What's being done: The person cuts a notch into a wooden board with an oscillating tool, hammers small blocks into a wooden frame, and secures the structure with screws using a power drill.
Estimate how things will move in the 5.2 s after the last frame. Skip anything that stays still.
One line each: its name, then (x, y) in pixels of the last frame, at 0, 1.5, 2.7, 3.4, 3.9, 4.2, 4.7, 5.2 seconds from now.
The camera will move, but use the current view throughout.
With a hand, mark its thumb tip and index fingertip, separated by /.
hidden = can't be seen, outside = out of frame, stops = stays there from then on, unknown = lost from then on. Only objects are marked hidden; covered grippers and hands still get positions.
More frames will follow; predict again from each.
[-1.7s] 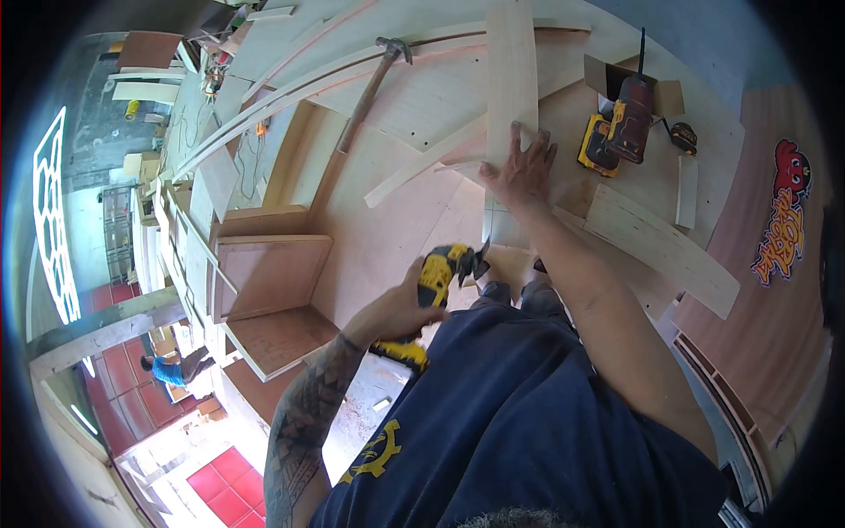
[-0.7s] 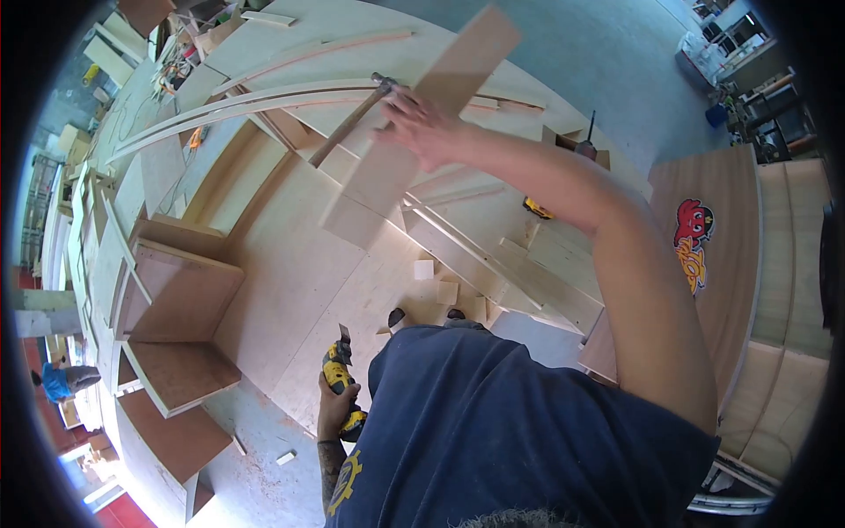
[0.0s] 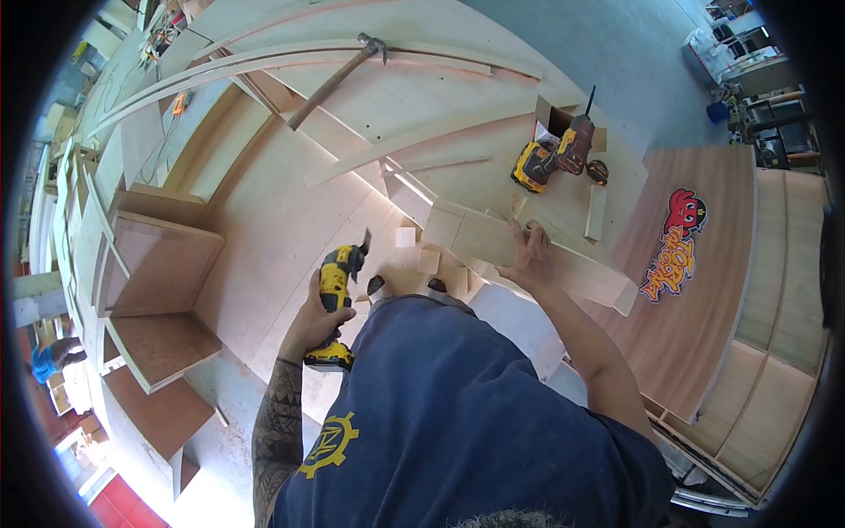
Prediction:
yellow and black oscillating tool: (334, 298) (392, 286) (395, 269) (400, 281) (401, 278) stops
left hand: (351, 313)/(316, 271) (403, 310)/(379, 255) (406, 291)/(384, 238) (414, 303)/(386, 254) unknown
right hand: (503, 268)/(512, 221) (484, 260)/(503, 216) (483, 258)/(503, 216) (488, 263)/(501, 218) stops

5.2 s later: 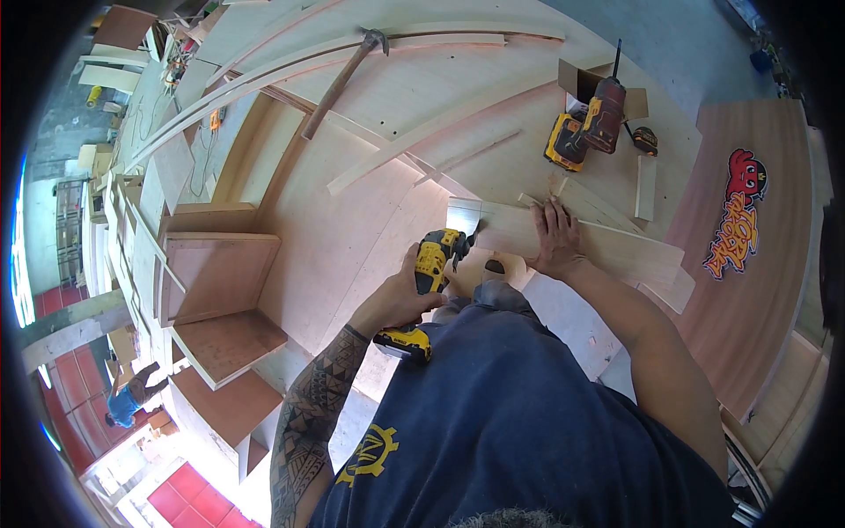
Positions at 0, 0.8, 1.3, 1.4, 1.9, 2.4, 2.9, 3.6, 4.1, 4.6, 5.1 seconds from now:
yellow and black oscillating tool: (426, 277) (427, 265) (429, 266) (430, 265) (430, 278) (429, 289) (434, 279) (432, 279) (428, 277) (400, 285) (381, 280)
left hand: (443, 301)/(411, 249) (442, 285)/(411, 234) (442, 284)/(411, 235) (443, 283)/(412, 234) (441, 298)/(410, 246) (442, 306)/(410, 260) (442, 297)/(414, 249) (448, 298)/(415, 254) (442, 297)/(411, 249) (418, 305)/(385, 260) (407, 298)/(377, 248)

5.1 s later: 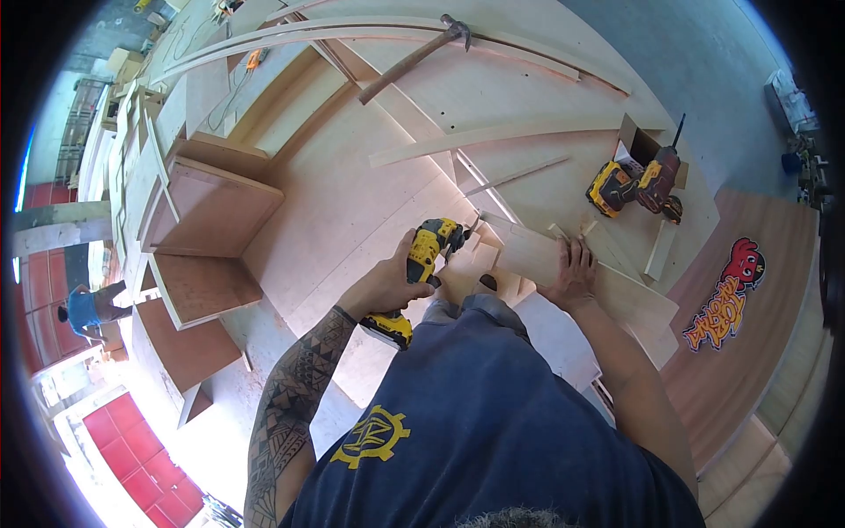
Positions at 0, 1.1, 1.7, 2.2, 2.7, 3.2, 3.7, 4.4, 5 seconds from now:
yellow and black oscillating tool: (417, 267) (415, 262) (416, 254) (409, 253) (476, 95) (489, 81) (469, 87) stops
light plywood board: (581, 272) (578, 259) (579, 254) (633, 257) (687, 315) (671, 353) (556, 467) (482, 411) (556, 378)
left hand: (430, 291)/(410, 233) (425, 284)/(408, 225) (425, 275)/(415, 218) (428, 277)/(411, 212) (502, 124)/(488, 66) (489, 123)/(487, 89) (417, 282)/(425, 238) (473, 337)/(470, 326) (550, 324)/(550, 312)
right hand: (542, 279)/(563, 236) (542, 280)/(563, 237) (542, 278)/(563, 237) (539, 281)/(565, 238) (539, 286)/(565, 239) (545, 282)/(566, 243) (457, 349)/(493, 297) (514, 371)/(524, 347) (578, 418)/(585, 408)

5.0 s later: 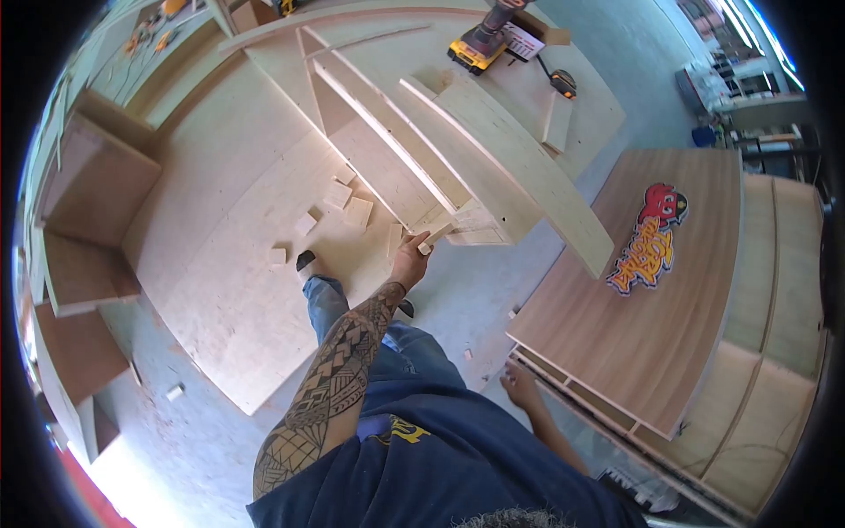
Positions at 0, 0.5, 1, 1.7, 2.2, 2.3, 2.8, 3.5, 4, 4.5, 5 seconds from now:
light plywood board: (425, 238) (423, 238) (425, 233) (421, 223) (423, 212) (423, 211) (428, 221) stops
claw hammer with wooden handle: outside outside outside outside outside outside outside outside outside outside (256, 179)
left hand: (432, 247)/(429, 233) (441, 237)/(441, 222) (453, 230)/(452, 224) (427, 212)/(438, 211) (443, 214)/(457, 215) (442, 215)/(455, 215) (408, 224)/(413, 228) (373, 221)/(362, 231) (238, 13)/(228, 5) outside (274, 197)/(301, 203)
right hand: (500, 378)/(506, 364) (517, 365)/(521, 352) (497, 357)/(500, 341) (511, 255)/(521, 255) (470, 224)/(474, 201) (467, 226)/(472, 200) (476, 227)/(477, 204) (473, 222)/(473, 203) (476, 218)/(475, 182) (479, 217)/(473, 185) (475, 220)/(467, 189)

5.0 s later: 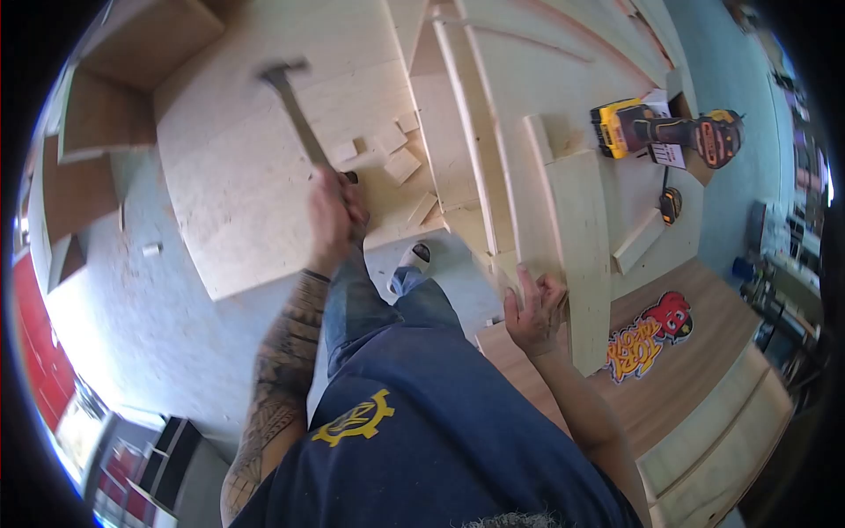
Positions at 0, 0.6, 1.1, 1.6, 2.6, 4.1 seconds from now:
claw hammer with wooden handle: (306, 136) (441, 263) (437, 256) (439, 255) (411, 250) (419, 298)
left hand: (320, 169)/(348, 182) (441, 263)/(454, 275) (437, 256)/(450, 270) (441, 260)/(445, 284) (413, 250)/(425, 262) (410, 307)/(418, 326)
right hand: (509, 295)/(521, 270) (502, 293)/(512, 267) (503, 293)/(513, 269) (499, 292)/(507, 270) (471, 241)/(482, 226) (473, 250)/(483, 232)

